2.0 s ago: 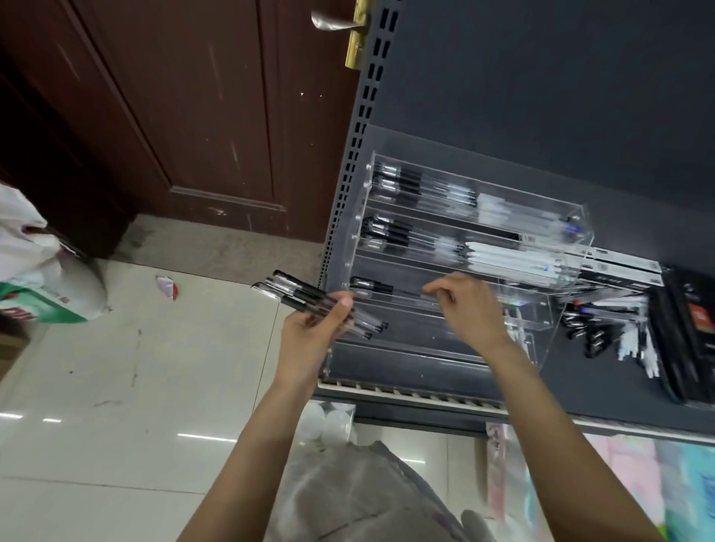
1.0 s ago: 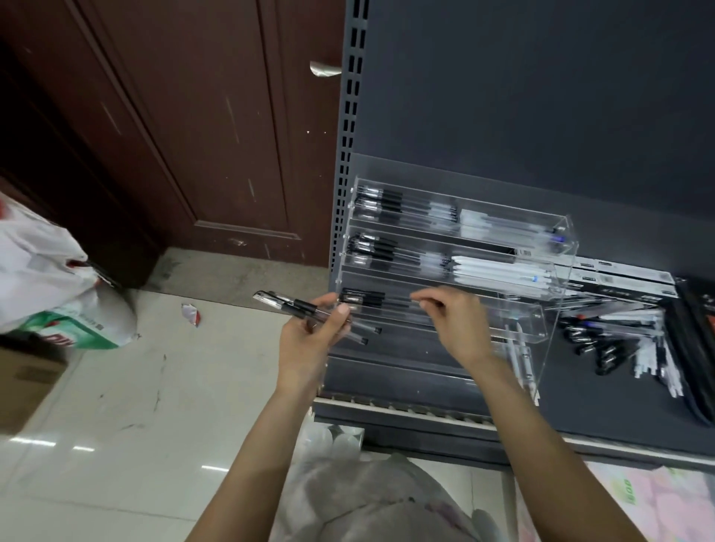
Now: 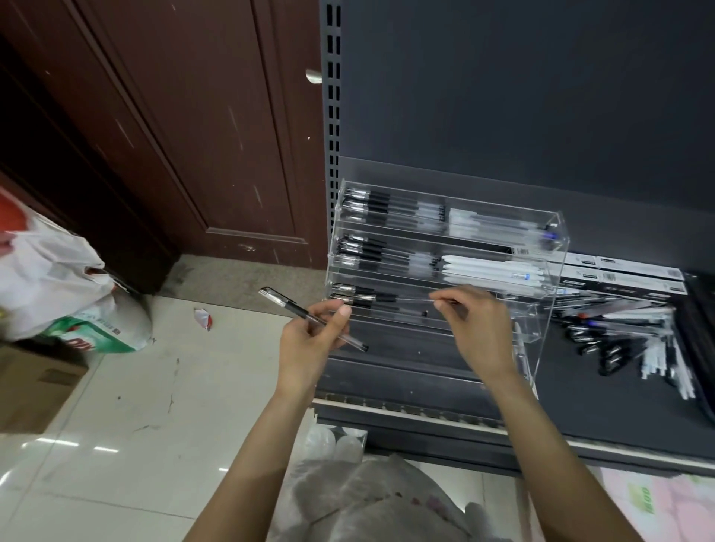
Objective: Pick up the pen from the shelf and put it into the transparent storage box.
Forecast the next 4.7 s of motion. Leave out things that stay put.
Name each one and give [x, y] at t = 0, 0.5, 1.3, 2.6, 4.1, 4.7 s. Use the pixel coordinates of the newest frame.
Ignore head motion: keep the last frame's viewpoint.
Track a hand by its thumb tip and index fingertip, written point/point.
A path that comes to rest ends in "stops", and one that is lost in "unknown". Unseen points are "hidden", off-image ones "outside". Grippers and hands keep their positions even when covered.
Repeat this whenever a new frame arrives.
black-capped clear pen: [314, 320] [317, 326] [380, 295] hidden hidden hidden
black-capped clear pen: hidden hidden hidden hidden [529, 329] [635, 354]
white retractable pen: hidden hidden hidden [575, 345] [533, 326] [622, 383]
white retractable pen: hidden hidden hidden [561, 350] hidden [603, 408]
left hand: [346, 307]/[346, 303] [350, 316]/[351, 312] [377, 321]/[372, 303] [627, 394]/[634, 365] [554, 337]/[515, 334] [631, 389]/[635, 371]
right hand: [435, 301]/[430, 294] [425, 306]/[405, 297] [448, 302]/[445, 295] [649, 440]/[645, 415] [641, 394]/[637, 365] [674, 368]/[661, 348]

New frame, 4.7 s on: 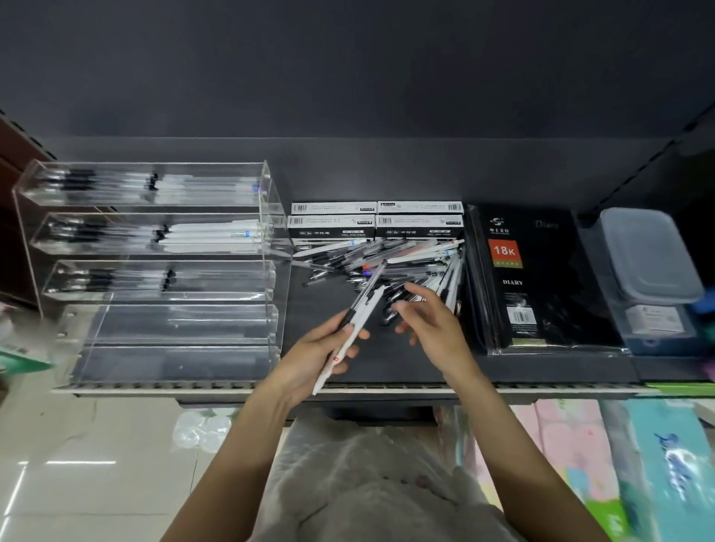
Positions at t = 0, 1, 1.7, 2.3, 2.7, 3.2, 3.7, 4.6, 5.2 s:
black-capped clear pen: [363, 295] [403, 275] [392, 280] [442, 307] [408, 321] [226, 327] [20, 333] [108, 276] [56, 272]
white retractable pen: [357, 325] [404, 296] [389, 288] [435, 307] [401, 326] [214, 337] outside outside outside
white retractable pen: [337, 353] [393, 316] [391, 320] [438, 324] [391, 333] [221, 343] [23, 346] [8, 318] [34, 305]
left hand: [355, 330]/[366, 312] [400, 286]/[410, 278] [394, 282]/[400, 270] [434, 314]/[455, 307] [403, 329]/[418, 322] [222, 333]/[237, 316] [8, 341]/[46, 322] [7, 307]/[20, 301] [37, 296]/[51, 290]
right hand: [396, 303]/[400, 285] [425, 308]/[431, 313] [398, 341]/[417, 330] [447, 300]/[455, 278] [414, 299]/[433, 257] [248, 373]/[253, 371] [38, 368]/[40, 368] [135, 277]/[136, 271] [44, 301]/[62, 287]

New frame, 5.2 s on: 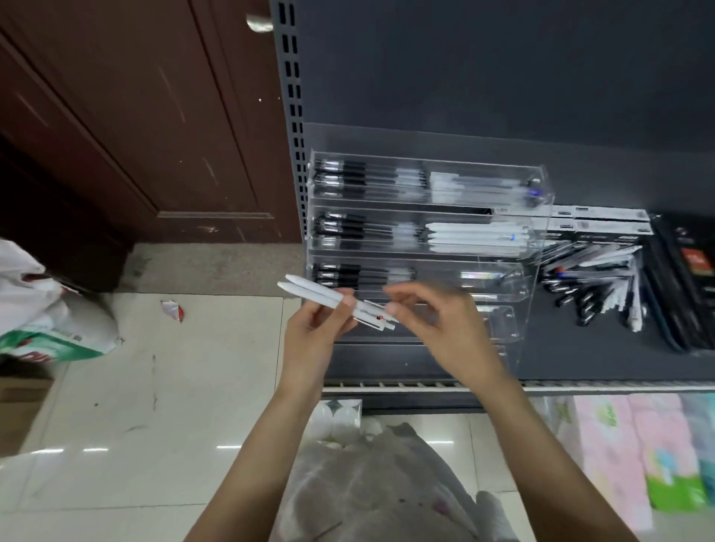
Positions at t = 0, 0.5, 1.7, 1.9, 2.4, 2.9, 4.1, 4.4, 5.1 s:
white retractable pen: [341, 298] [490, 272] [476, 291] stops
white retractable pen: [331, 305] [417, 298] [415, 271] [448, 264] [475, 281] [479, 288] [475, 279] stops
left hand: [351, 296]/[354, 290] [434, 294]/[427, 284] [433, 266]/[429, 265] [466, 259]/[469, 263] [474, 290]/[461, 277] [474, 300]/[470, 274] [523, 280]/[510, 252] [530, 281]/[516, 259] [633, 269]/[635, 269]
right hand: [387, 304]/[384, 288] [519, 288]/[518, 280] [504, 276]/[490, 267] [492, 280]/[485, 266] [523, 302]/[512, 304] [519, 310]/[499, 294] [603, 320]/[607, 284] [592, 320]/[596, 286] [644, 291]/[645, 267]

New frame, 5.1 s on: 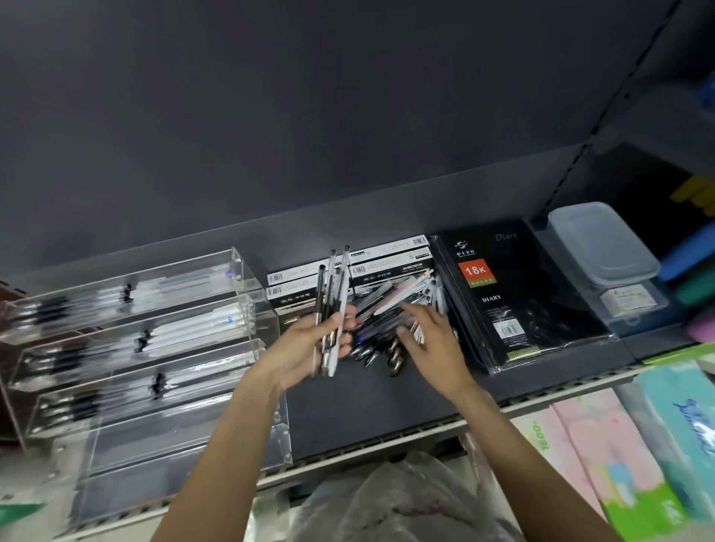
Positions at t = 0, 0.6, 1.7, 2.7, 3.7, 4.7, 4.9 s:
white retractable pen: [338, 322] [371, 373] [350, 340] [392, 367] [364, 345] [421, 321] [369, 348]
black-capped clear pen: [332, 307] [370, 353] hidden [388, 353] [361, 340] [377, 353] [351, 353]
black-capped clear pen: [326, 307] [363, 357] [350, 334] [378, 371] [358, 350] [362, 360] [341, 364]
black-capped clear pen: [322, 316] [359, 359] [348, 336] [372, 369] [355, 356] [368, 377] [349, 379]
black-capped clear pen: [317, 321] [352, 365] [345, 339] [368, 365] [352, 361] [361, 383] [344, 386]
left hand: [345, 318]/[359, 313] [382, 375]/[396, 351] [328, 303]/[378, 301] [405, 363]/[419, 347] [373, 328]/[383, 307] [372, 348]/[384, 332] [351, 348]/[362, 329]
right hand: [401, 326]/[400, 300] [375, 292]/[365, 275] [391, 313]/[389, 306] [385, 287]/[388, 289] [407, 389]/[395, 370] [454, 318]/[454, 312] [403, 364]/[402, 361]

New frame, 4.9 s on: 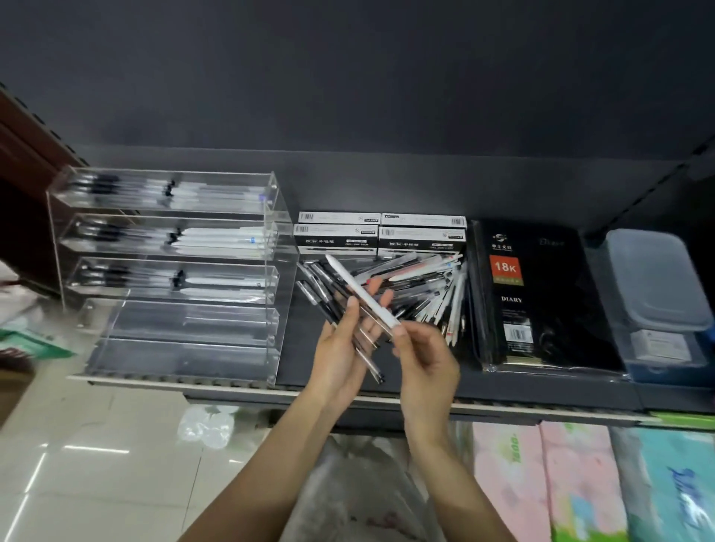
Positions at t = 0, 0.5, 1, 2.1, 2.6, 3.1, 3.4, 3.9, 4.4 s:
white retractable pen: [364, 296] [199, 296] outside [179, 281] [43, 283] stops
black-capped clear pen: [352, 304] [220, 306] [70, 303] [88, 286] [71, 297] [97, 280] [101, 277] [89, 276] [56, 276]
black-capped clear pen: [340, 311] [221, 313] [87, 311] [100, 292] [87, 305] [30, 332] [21, 338] [27, 328] [12, 321]
black-capped clear pen: [343, 326] [226, 328] [86, 322] [103, 304] [93, 318] [40, 344] [30, 348] [36, 340] [15, 334]
black-capped clear pen: [336, 331] [219, 334] [80, 328] [93, 309] [81, 322] [26, 348] [15, 354] [22, 345] [5, 337]
left hand: [353, 299]/[369, 285] [246, 305]/[252, 287] [116, 307]/[121, 303] [126, 288]/[129, 287] [111, 301]/[126, 297] [61, 325]/[75, 318] [47, 328]/[64, 323] [58, 319]/[68, 318] [36, 309]/[58, 305]
right hand: [397, 328]/[397, 326] [270, 326]/[271, 330] [117, 312]/[118, 310] [271, 303]/[255, 299] [119, 316]/[127, 306] [155, 289]/[156, 284] [146, 279]/[144, 278] [112, 291]/[113, 283] [53, 336]/[53, 328]

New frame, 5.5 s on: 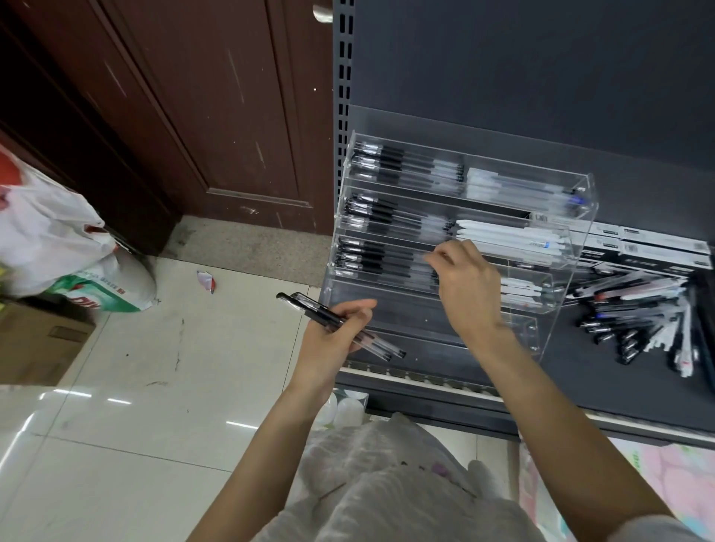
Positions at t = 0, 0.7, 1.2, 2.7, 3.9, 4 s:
black-capped clear pen: [391, 253] [371, 255] [388, 258] hidden hidden hidden
black-capped clear pen: [349, 325] [344, 328] [360, 327] [410, 300] hidden hidden
black-capped clear pen: [333, 326] [330, 331] [342, 330] [377, 319] [383, 312] [387, 316]
left hand: [370, 310]/[376, 302] [364, 310]/[370, 301] [378, 305]/[383, 307] [404, 317]/[392, 316] [431, 323]/[434, 312] [482, 335]/[487, 325]
right hand: [456, 279]/[430, 262] [383, 264]/[371, 248] [392, 345]/[391, 345] [449, 318]/[445, 310] [491, 328]/[481, 312] [558, 355]/[546, 335]

